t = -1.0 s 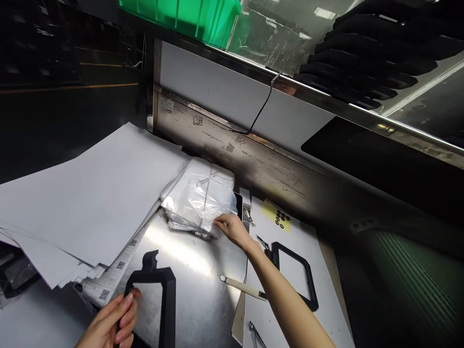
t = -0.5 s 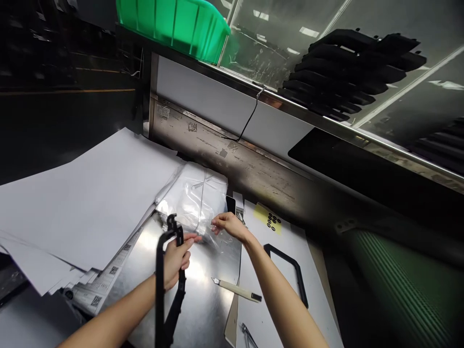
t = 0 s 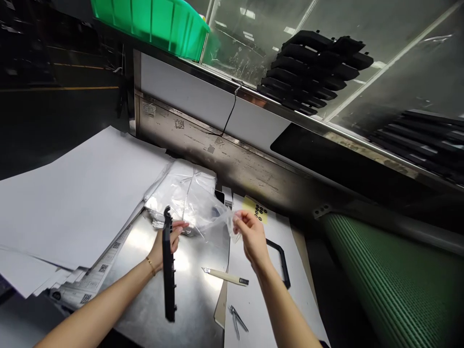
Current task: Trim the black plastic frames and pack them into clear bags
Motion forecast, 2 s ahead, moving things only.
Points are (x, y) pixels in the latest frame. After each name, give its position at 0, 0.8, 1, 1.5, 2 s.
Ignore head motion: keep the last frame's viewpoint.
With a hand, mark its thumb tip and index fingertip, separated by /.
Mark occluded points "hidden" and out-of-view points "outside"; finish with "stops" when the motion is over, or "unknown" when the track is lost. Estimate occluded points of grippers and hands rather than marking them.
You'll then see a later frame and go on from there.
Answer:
black plastic frame: (168, 266) outside outside outside hidden
clear plastic bag: (207, 213) outside outside outside outside
left hand: (182, 227)/(184, 226) outside outside outside outside
right hand: (235, 210)/(235, 214) outside outside outside unknown

